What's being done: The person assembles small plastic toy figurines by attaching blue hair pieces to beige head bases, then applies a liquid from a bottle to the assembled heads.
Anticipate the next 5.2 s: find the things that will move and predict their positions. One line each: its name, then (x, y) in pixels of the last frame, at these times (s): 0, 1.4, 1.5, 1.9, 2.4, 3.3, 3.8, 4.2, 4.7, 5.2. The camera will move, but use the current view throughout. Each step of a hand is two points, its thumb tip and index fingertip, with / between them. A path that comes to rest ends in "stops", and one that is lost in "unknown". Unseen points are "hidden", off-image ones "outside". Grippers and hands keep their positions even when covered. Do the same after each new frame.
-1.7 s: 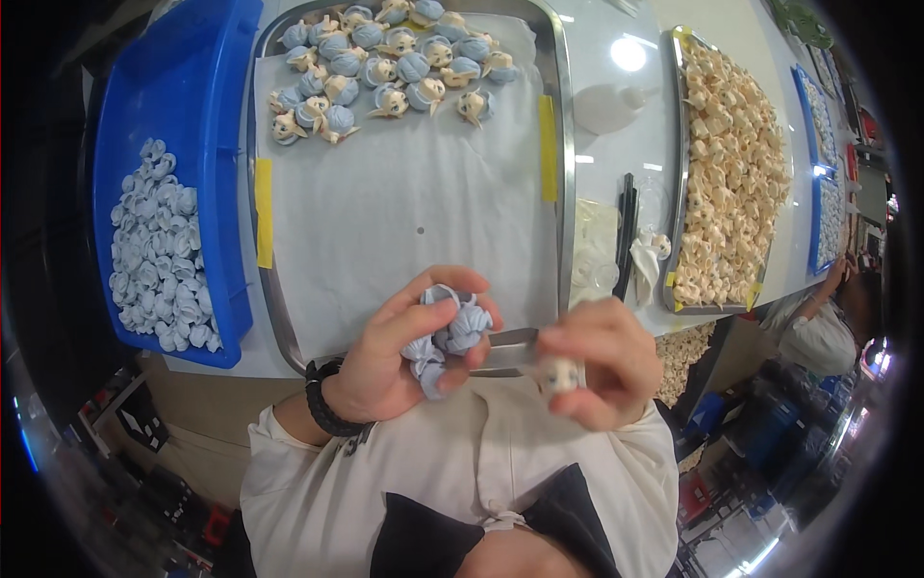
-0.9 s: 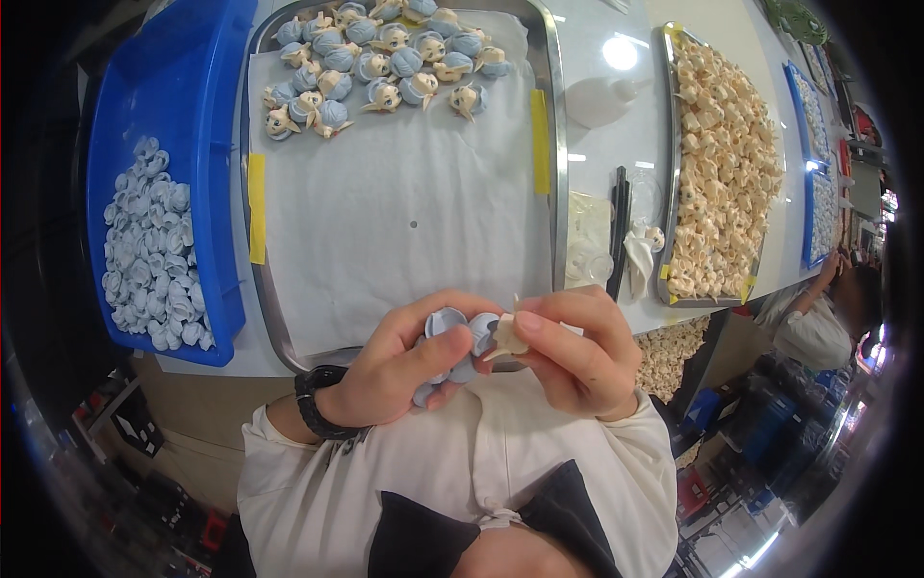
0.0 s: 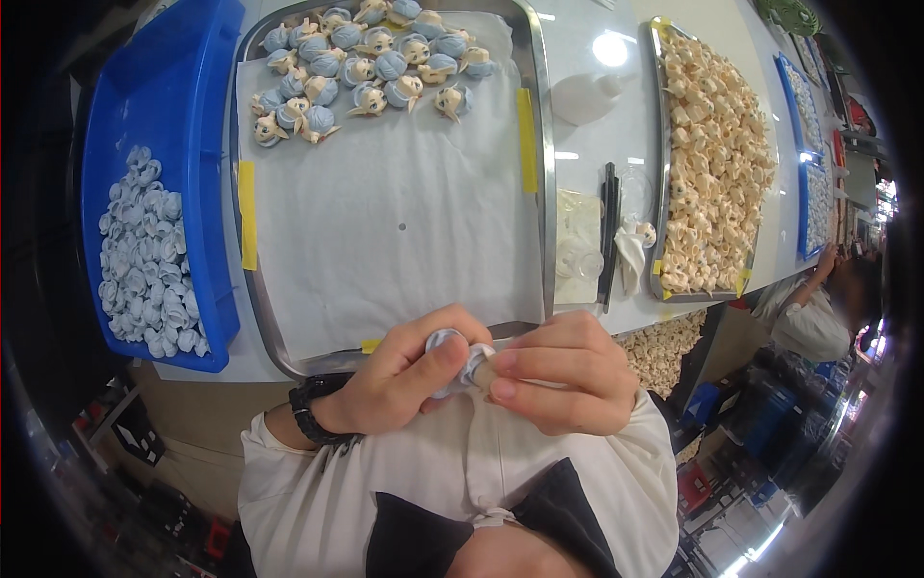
bunch of blue hair pieces: (445, 361) (417, 357) (417, 359) (442, 369) (473, 370) (454, 357) (464, 349) (312, 249) (441, 347) (440, 356)
beige doll head: (484, 367) (593, 269) (593, 268) (597, 272) (551, 377) (512, 358) (520, 354) (333, 153) (386, 128) (386, 128)
blue hair piece: (469, 367) (450, 340) (451, 342) (481, 353) (520, 368) (496, 354) (507, 354) (323, 173) (382, 141) (382, 141)
blue hair piece: hidden hidden hidden hidden hidden hidden hidden hidden (450, 324) (459, 344)
left hand: (455, 332)/(485, 355) (400, 340)/(450, 348) (402, 341)/(452, 351) (440, 353)/(476, 357) (502, 380)/(510, 367) (486, 366)/(490, 351) (492, 345)/(497, 358) (298, 183)/(344, 184) (433, 286)/(469, 327) (443, 355)/(484, 332)
right hand: (505, 384)/(500, 378) (598, 283)/(605, 264) (596, 284)/(609, 264) (593, 285)/(613, 271) (539, 394)/(568, 370) (499, 365)/(514, 349) (503, 381)/(535, 341) (721, 281)/(736, 270) (685, 235)/(700, 238) (640, 325)/(670, 293)

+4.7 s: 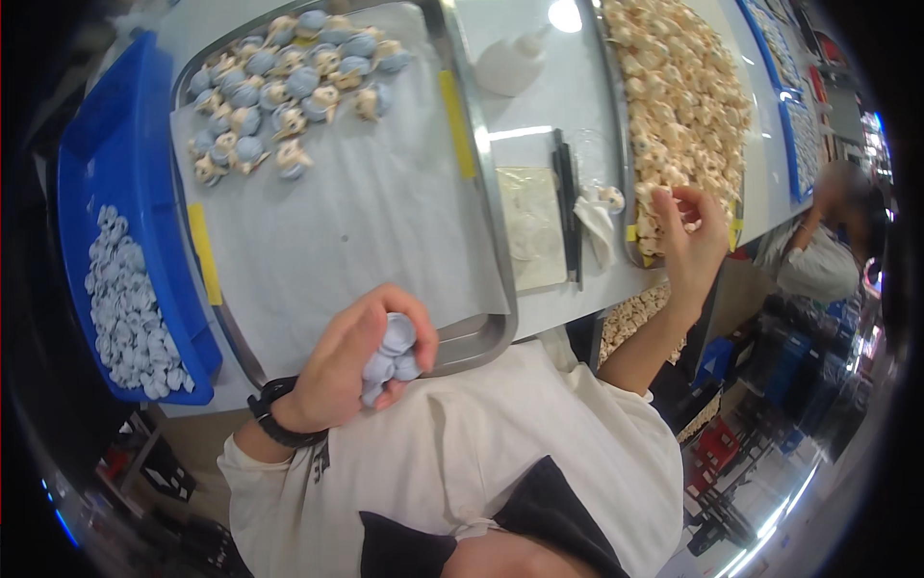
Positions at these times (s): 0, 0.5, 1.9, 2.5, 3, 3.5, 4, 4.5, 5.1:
bunch of blue hair pieces: (390, 358) (385, 368) (421, 396) (413, 389) (395, 379) (395, 370) (416, 385) (271, 287) (377, 357)
beige doll head: hidden (609, 282) (559, 259) (471, 384) (456, 379) (457, 371) (472, 376) (261, 187) (260, 203)
blue hair piece: (396, 334) (405, 353) (435, 379) (450, 395) (442, 373) (444, 366) (458, 373) (259, 195) (250, 208)
left hand: (368, 299)/(420, 332) (381, 369)/(434, 336) (402, 374)/(454, 372) (450, 434)/(467, 367) (450, 393)/(439, 363) (431, 346)/(449, 360) (456, 373)/(455, 386) (244, 217)/(293, 212) (404, 348)/(438, 296)
right hand: (659, 194)/(676, 196) (607, 305)/(636, 266) (557, 276)/(571, 252) (488, 387)/(498, 385) (466, 385)/(475, 378) (459, 395)/(470, 359) (462, 403)/(482, 349) (549, 397)/(568, 259) (674, 222)/(684, 201)

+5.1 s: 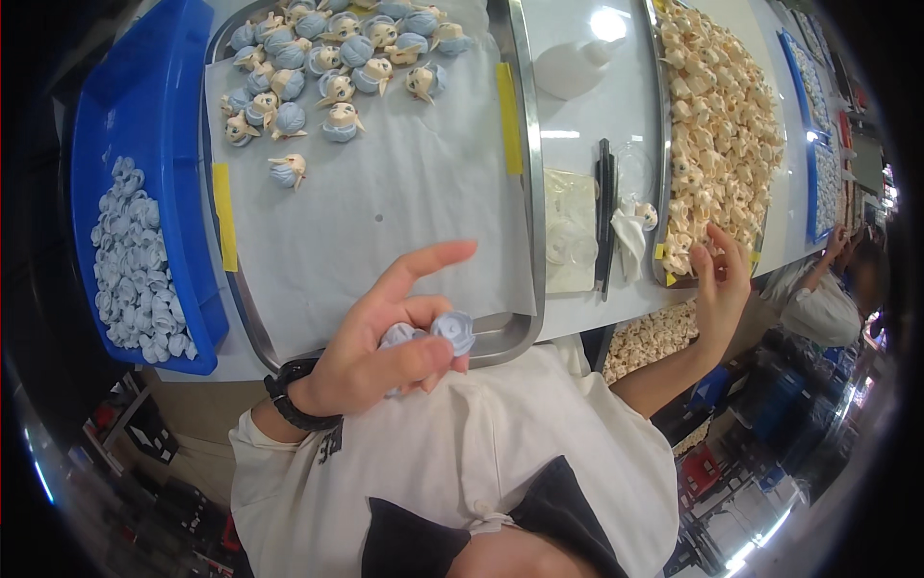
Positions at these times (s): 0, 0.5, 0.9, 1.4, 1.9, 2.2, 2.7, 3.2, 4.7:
bunch of blue hair pieces: (404, 344) (377, 343) (407, 380) (428, 375) (418, 361) (409, 338) (404, 348) (413, 347) (424, 345)
beige doll head: hidden (707, 242) (719, 238) (528, 399) (503, 389) (679, 288) (592, 257) (592, 261) (506, 353)
blue hair piece: (452, 332) (368, 290) (430, 346) (477, 385) (471, 366) (461, 328) (462, 339) (474, 354) (489, 352)
left hand: (435, 338)/(473, 288) (336, 249)/(413, 282) (389, 315)/(464, 338) (470, 411)/(491, 361) (467, 400)/(496, 332) (448, 360)/(473, 296) (438, 352)/(482, 313) (448, 363)/(487, 324) (469, 343)/(475, 347)
right hand: (700, 247)/(712, 227) (705, 247)/(711, 229) (714, 245)/(727, 224) (514, 430)/(524, 376) (490, 426)/(491, 372) (655, 341)/(696, 296) (590, 275)/(602, 252) (583, 279)/(606, 252) (473, 372)/(507, 305)

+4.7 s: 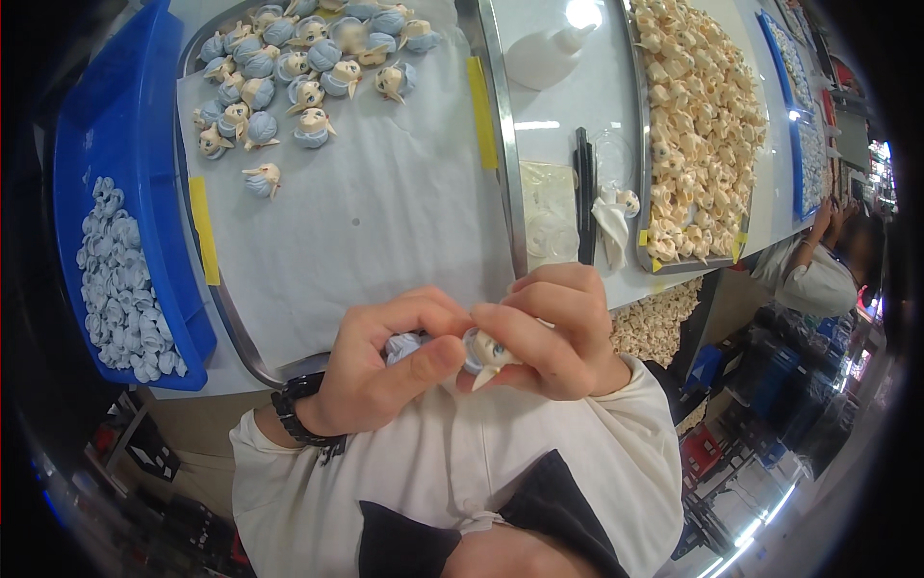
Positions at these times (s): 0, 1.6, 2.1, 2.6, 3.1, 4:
bunch of blue hair pieces: (406, 348) (402, 365) (422, 339) (413, 338) (418, 330) (401, 345)
beige doll head: (489, 351) (316, 162) stops
beige doll head: hidden (704, 226) (549, 323) (532, 320) (491, 333) (486, 353)
blue hair piece: (472, 351) (303, 165) stops
blue hair piece: hidden (430, 343) (456, 342) (448, 333) (470, 321) (458, 353)
left hand: (450, 344)/(458, 347) (398, 306)/(437, 328) (438, 359)/(472, 321) (422, 341)/(468, 301) (426, 338)/(449, 300) (454, 381)/(457, 317)
right hand: (457, 373)/(486, 304) (704, 234)/(707, 225) (532, 346)/(533, 323) (534, 351)/(538, 314) (472, 360)/(487, 329) (482, 377)/(492, 333)

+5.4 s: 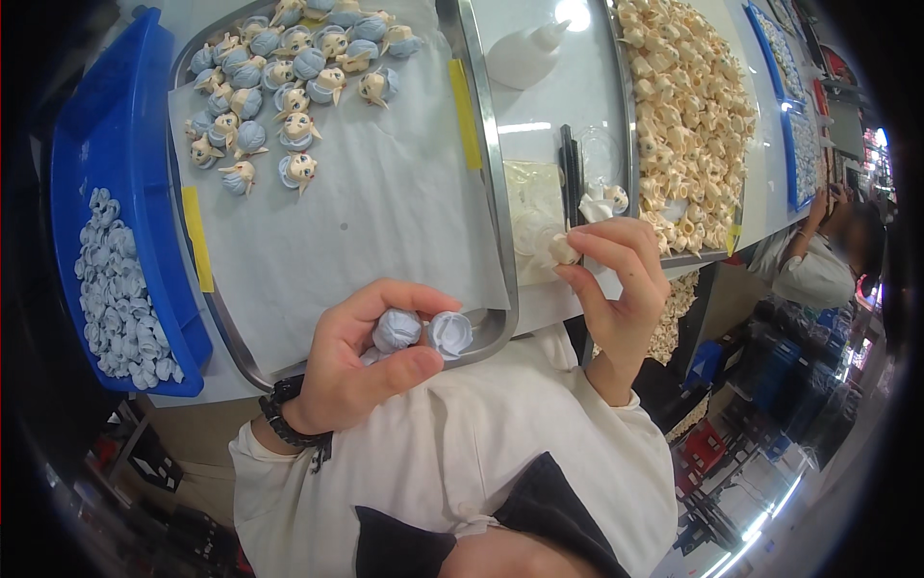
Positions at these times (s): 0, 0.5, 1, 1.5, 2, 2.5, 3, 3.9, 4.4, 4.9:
bunch of blue hair pieces: (396, 332) (405, 339) (400, 336) (380, 354) (263, 234) (401, 376) (411, 372) (394, 362) (397, 356) (390, 345)
beige doll head: (564, 249) (502, 349) (469, 337) (381, 256) (315, 194) (313, 169) stops
beige doll head: hidden hidden hidden hidden hidden (716, 235) (678, 241) (584, 257) (572, 253) (564, 245)
blue hair piece: (449, 334) (468, 339) (452, 333) (360, 252) (298, 195) (272, 172) stops
blue hair piece: hidden hidden hidden hidden hidden (426, 326) (456, 372) (446, 347) (454, 347) (453, 340)
left hand: (432, 362)/(444, 306) (454, 366)/(464, 313) (437, 338)/(456, 314) (425, 367)/(430, 344) (297, 217)/(286, 196) (413, 321)/(470, 316) (456, 402)/(484, 350) (452, 387)/(469, 325) (447, 370)/(474, 332) (440, 354)/(463, 304)
right hand: (563, 267)/(582, 239) (500, 371)/(515, 331) (463, 362)/(466, 316) (462, 350)/(449, 335) (700, 220)/(717, 196) (699, 242)/(720, 231) (480, 364)/(471, 352) (582, 271)/(608, 237) (573, 274)/(582, 234) (560, 268)/(565, 232)

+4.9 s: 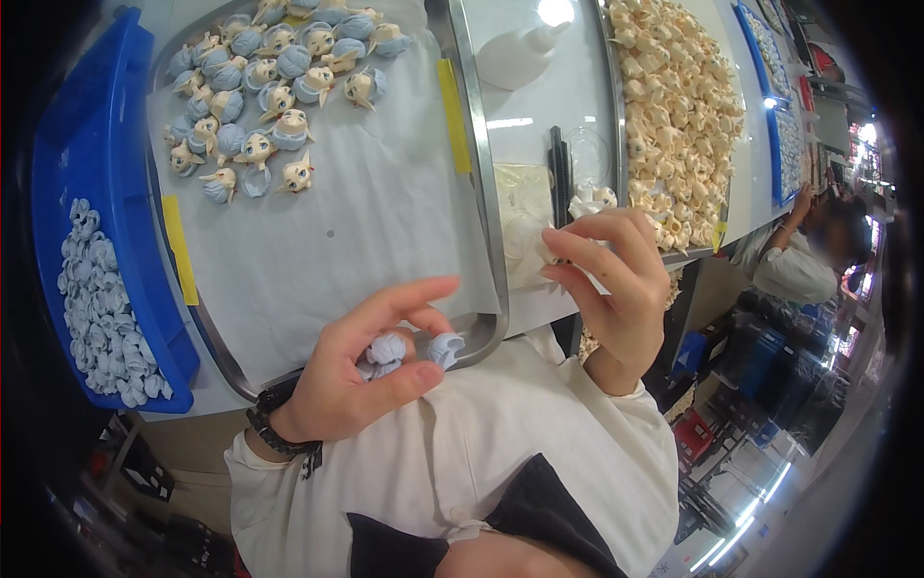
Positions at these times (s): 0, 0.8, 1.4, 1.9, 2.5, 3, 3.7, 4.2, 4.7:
bunch of blue hair pieces: (383, 355) (395, 345) (386, 358) (242, 252) hidden hidden (228, 204) (208, 241) (334, 359)
beige doll head: (297, 175) (297, 175) (297, 175) (297, 175) (297, 175) (290, 180) (304, 168) (353, 253) (432, 373)
beige doll head: (554, 249) (480, 349) (351, 267) (272, 213) (270, 228) stops
blue hair piece: (256, 179) (256, 179) (256, 179) (256, 179) (256, 179) (264, 183) (258, 178) (250, 186) (409, 349)
blue hair piece: (446, 348) (455, 351) (438, 350) (261, 216) (260, 229) stops
left hand: (434, 363)/(455, 311) (440, 354)/(448, 328) (454, 387)/(447, 337) (281, 230)/(262, 195) (232, 202)/(227, 169) (254, 189)/(245, 174) (249, 185)/(240, 179) (247, 214)/(230, 206) (396, 371)/(377, 348)
right hand: (550, 271)/(557, 236) (478, 385)/(492, 338) (452, 370)/(448, 344) (661, 193)/(678, 178) (325, 252)/(328, 197) (305, 194)/(322, 171) (312, 178)/(329, 153) (366, 274)/(363, 218) (440, 385)/(434, 349)

